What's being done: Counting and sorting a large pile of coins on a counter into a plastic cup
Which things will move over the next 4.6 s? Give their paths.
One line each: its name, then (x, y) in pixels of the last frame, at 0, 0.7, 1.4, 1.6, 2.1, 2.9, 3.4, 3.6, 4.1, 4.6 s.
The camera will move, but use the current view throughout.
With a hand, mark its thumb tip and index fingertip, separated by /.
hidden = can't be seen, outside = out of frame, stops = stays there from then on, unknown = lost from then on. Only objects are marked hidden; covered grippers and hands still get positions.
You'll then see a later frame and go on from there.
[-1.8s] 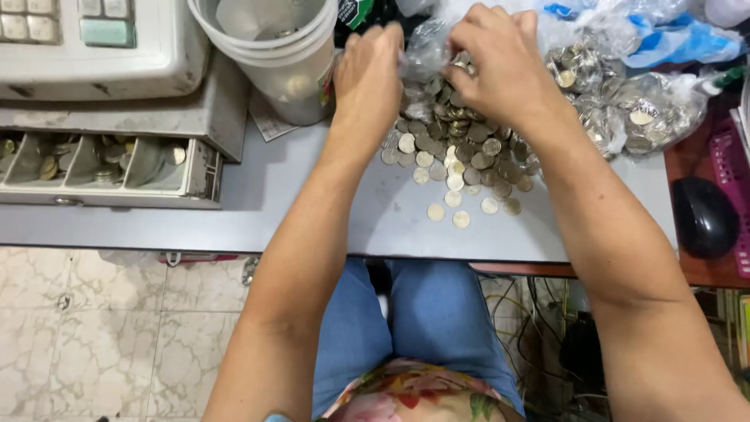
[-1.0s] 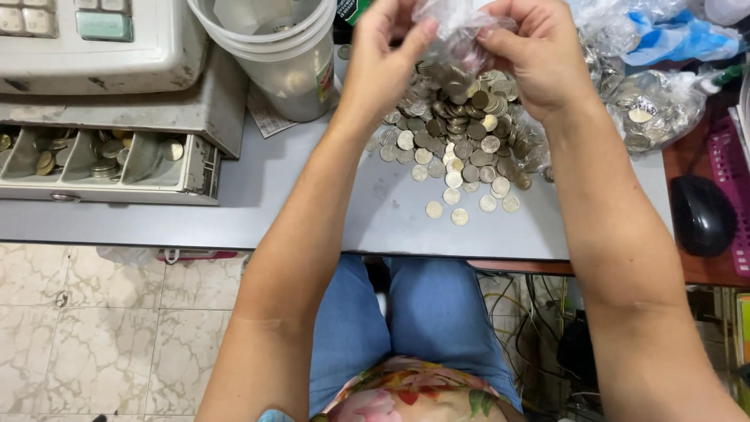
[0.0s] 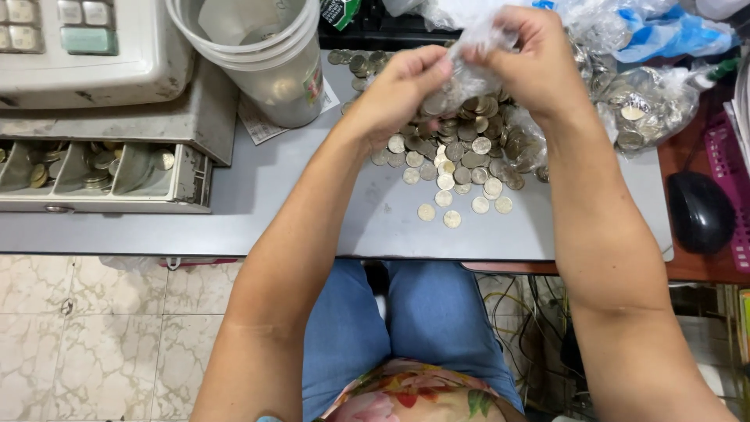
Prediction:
clear plastic coin bag: (466, 73) (474, 75) (456, 81) (459, 79) (501, 54) (721, 14) hidden hidden hidden hidden
small clear plastic coin bag: hidden hidden hidden hidden hidden hidden (410, 52) (439, 60) (462, 55) (463, 59)
left hand: (452, 67)/(467, 72) (463, 74)/(459, 79) (445, 64)/(441, 79) (438, 65)/(435, 80) (475, 63)/(470, 75) (427, 36)/(416, 60) (426, 70)/(410, 28) (430, 63)/(414, 34) (455, 41)/(455, 12) (451, 13)/(450, 14)
right hand: (458, 51)/(464, 44) (487, 19)/(478, 27) (449, 60)/(449, 52) (438, 64)/(449, 58) unknown

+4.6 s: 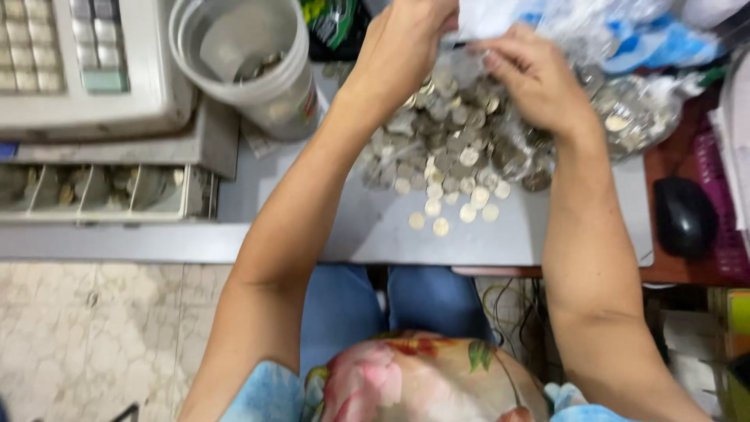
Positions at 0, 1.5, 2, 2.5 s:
small clear plastic coin bag: (451, 73) (393, 70) (395, 79) (435, 50)
right hand: (488, 54)/(471, 44) (428, 91)/(416, 85) (384, 85)/(393, 71) (455, 7)/(460, 12)

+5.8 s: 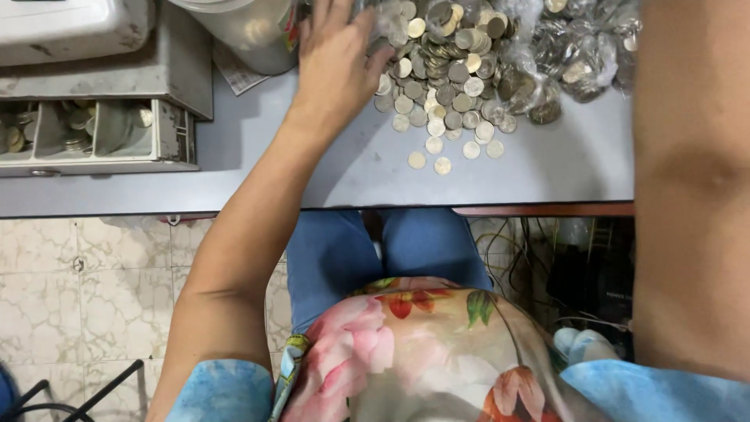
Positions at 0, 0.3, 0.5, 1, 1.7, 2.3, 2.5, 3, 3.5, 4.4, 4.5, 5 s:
clear plastic cup: hidden (451, 139) (381, 210) (399, 230) (406, 227) (406, 224) (405, 224) (400, 229) (400, 227) (404, 227) stops
left hand: (391, 52)/(372, 14) (390, 126)/(378, 18) (353, 250)/(369, 106) (414, 268)/(353, 191) (416, 263)/(378, 189) stops

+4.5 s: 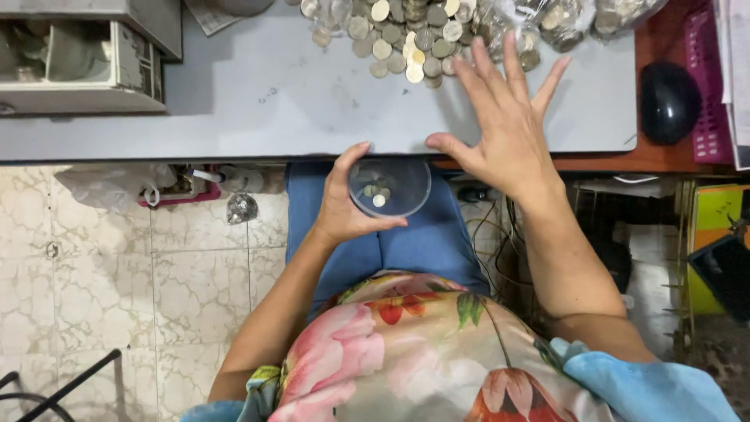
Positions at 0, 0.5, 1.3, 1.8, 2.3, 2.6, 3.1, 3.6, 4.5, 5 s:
right hand: (427, 149)/(449, 65) (410, 167)/(424, 76) (425, 179)/(443, 93) (409, 178)/(421, 92) (414, 210)/(410, 137) (420, 166)/(441, 78) (426, 184)/(432, 106) (429, 214)/(415, 139) (414, 162)/(421, 78) (414, 191)/(417, 110)

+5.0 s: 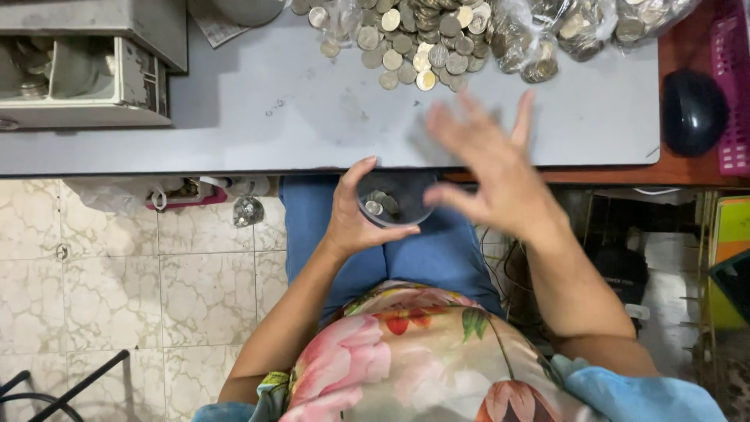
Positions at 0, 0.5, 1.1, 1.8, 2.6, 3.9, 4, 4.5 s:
right hand: (423, 205)/(427, 120) (404, 181)/(413, 91) (421, 224)/(413, 143) (412, 180)/(425, 91) (414, 189)/(419, 102) (406, 169)/(409, 81) (403, 163)/(417, 78) (388, 183)/(396, 86)

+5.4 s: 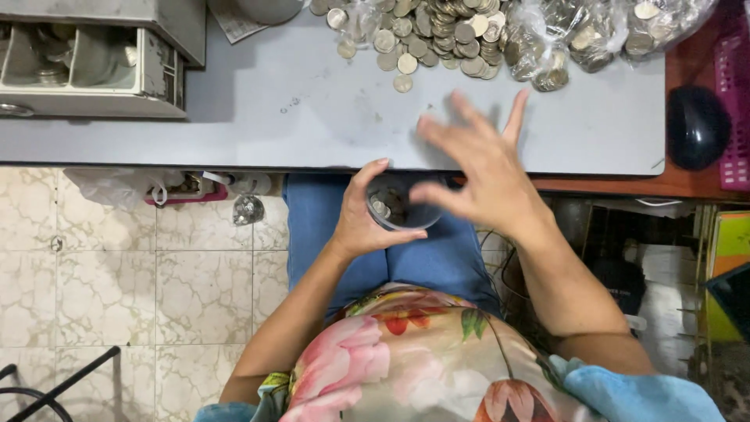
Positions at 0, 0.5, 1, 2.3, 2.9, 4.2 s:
right hand: (415, 200)/(414, 133) (430, 224)/(419, 158) (442, 202)/(434, 131) (444, 197)/(435, 117) (450, 138)/(488, 54) (420, 205)/(432, 128)

